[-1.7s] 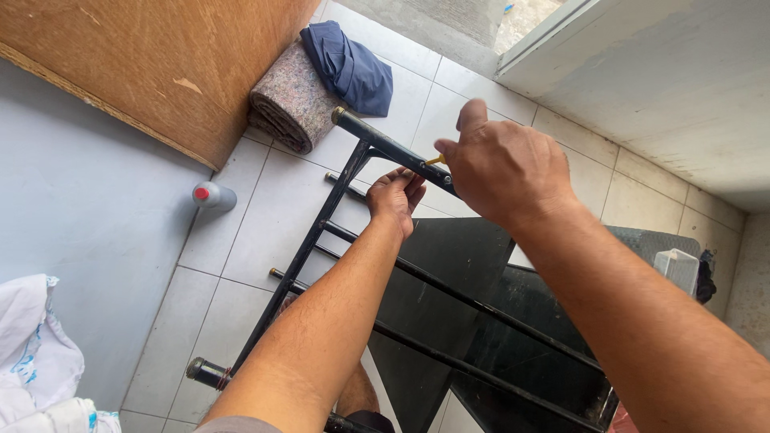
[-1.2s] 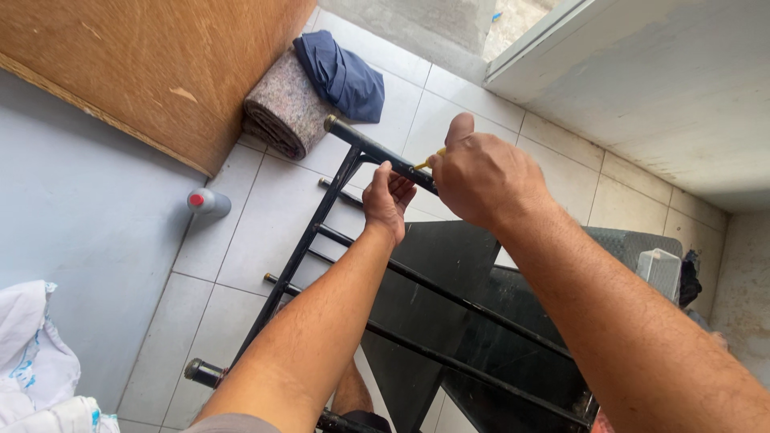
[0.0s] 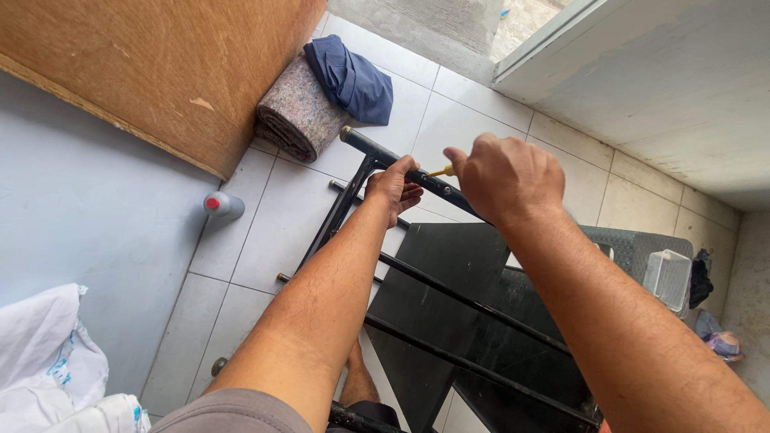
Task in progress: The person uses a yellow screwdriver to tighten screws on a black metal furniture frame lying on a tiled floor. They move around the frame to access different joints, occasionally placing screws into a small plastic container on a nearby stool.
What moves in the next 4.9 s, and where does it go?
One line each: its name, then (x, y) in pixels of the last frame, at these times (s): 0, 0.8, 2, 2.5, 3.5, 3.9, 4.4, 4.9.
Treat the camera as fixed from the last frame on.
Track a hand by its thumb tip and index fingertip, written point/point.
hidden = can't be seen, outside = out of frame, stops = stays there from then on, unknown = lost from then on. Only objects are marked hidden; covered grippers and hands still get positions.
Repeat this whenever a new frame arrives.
left hand: (416, 165)/(415, 176) (418, 164)/(421, 175) (433, 147)/(439, 152) (404, 157)/(405, 164) (410, 162)/(413, 174) stops
right hand: (451, 155)/(486, 173) (436, 154)/(474, 131) (443, 158)/(445, 149) (441, 160)/(465, 164) (443, 162)/(472, 165) (445, 155)/(470, 153) (436, 156)/(470, 166) (439, 157)/(474, 157)

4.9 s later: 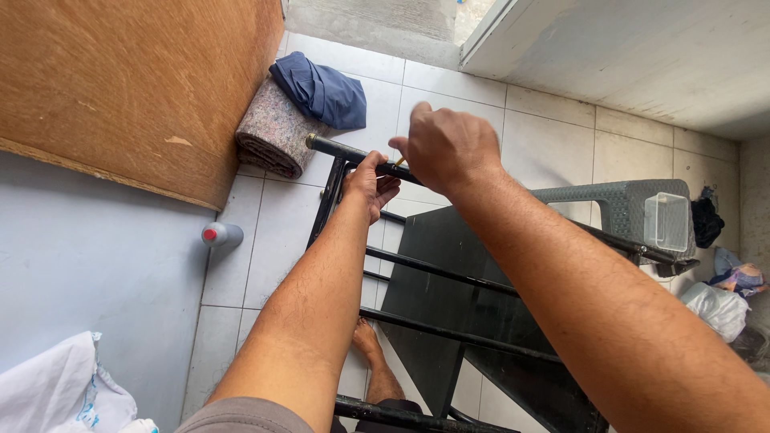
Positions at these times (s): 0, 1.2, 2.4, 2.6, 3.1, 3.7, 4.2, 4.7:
right hand: (396, 143)/(430, 137) (395, 149)/(424, 143) (393, 144)/(437, 152) (399, 139)/(432, 138) (395, 157)/(433, 156) (403, 145)/(417, 131) (401, 154)/(438, 151) (407, 152)/(427, 131)

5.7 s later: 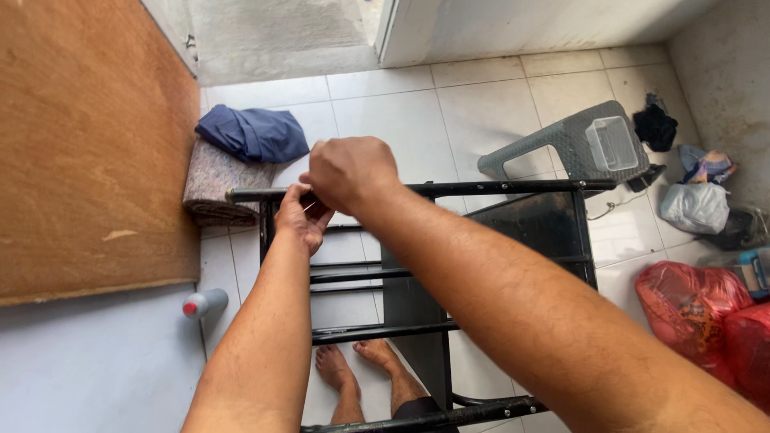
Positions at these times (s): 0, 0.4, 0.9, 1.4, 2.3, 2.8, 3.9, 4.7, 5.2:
right hand: (310, 180)/(336, 165) (305, 175)/(326, 158) (302, 180)/(319, 167) (309, 179)/(339, 169) (297, 185)/(315, 167) (311, 176)/(345, 172) (310, 179)/(333, 163) (308, 178)/(341, 174) (309, 178)/(336, 167)

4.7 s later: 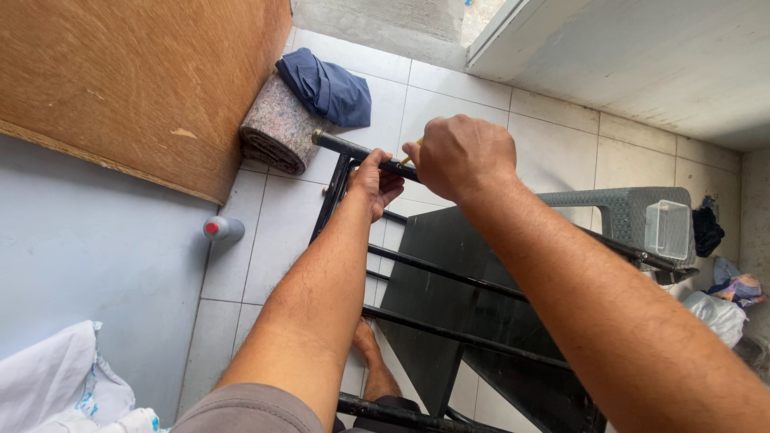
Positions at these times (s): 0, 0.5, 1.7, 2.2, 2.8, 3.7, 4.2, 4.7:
yellow screwdriver: (410, 156) (411, 157) (405, 160) hidden hidden (433, 154) (450, 171) (444, 168)
left hand: (387, 155)/(393, 167) (389, 152)/(392, 163) (389, 154)/(392, 163) (389, 157)/(393, 165) (391, 158)/(395, 166) (392, 154)/(394, 170) (402, 164)/(418, 177) (402, 165)/(420, 179)
right hand: (412, 149)/(441, 157) (414, 149)/(440, 149) (408, 154)/(436, 155) (411, 150)/(437, 152) (413, 163)/(429, 158) (431, 156)/(456, 158) (451, 173)/(468, 173) (460, 159)/(467, 166)

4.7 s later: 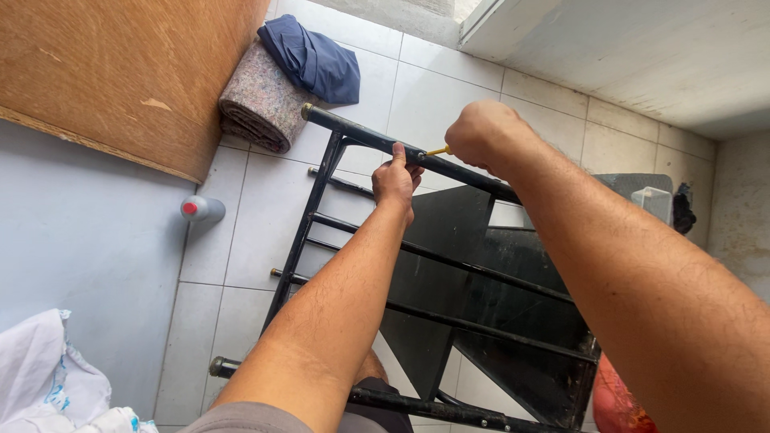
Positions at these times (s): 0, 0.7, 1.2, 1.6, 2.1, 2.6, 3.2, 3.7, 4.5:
yellow screwdriver: (445, 149) (438, 144) (431, 150) (408, 208) outside outside outside outside (360, 428)
left hand: (398, 145)/(416, 160) (398, 145)/(417, 160) (400, 142)/(417, 157) (304, 258)/(315, 264) (304, 359)/(319, 362) (308, 350)/(320, 350) (307, 354)/(322, 356) stops
right hand: (462, 141)/(469, 149) (438, 151)/(461, 133) (434, 142)/(457, 135) (411, 219)/(425, 206) outside outside outside outside outside/(375, 418)

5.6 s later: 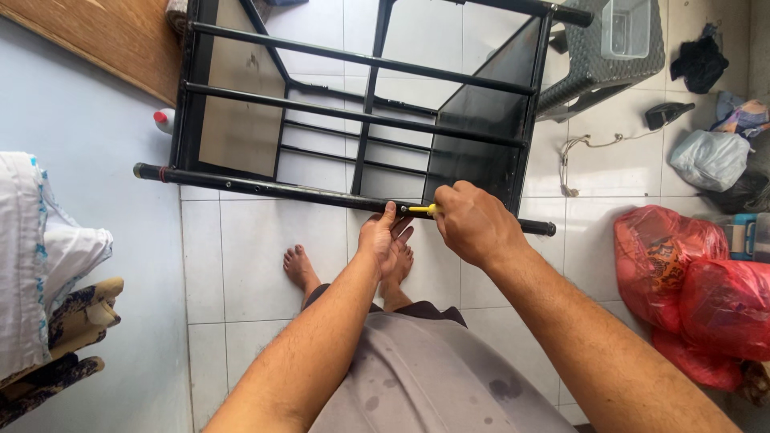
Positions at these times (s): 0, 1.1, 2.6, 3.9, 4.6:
yellow screwdriver: (430, 209) (445, 199) (530, 217) (563, 251) (708, 316)
left hand: (389, 203)/(395, 208) (390, 201)/(409, 210) (481, 230)/(480, 232) (566, 201)/(563, 213) (731, 271)/(719, 275)
right hand: (437, 211)/(442, 209) (449, 202)/(459, 200) (530, 229)/(544, 220) (555, 262)/(557, 274) (717, 329)/(706, 330)

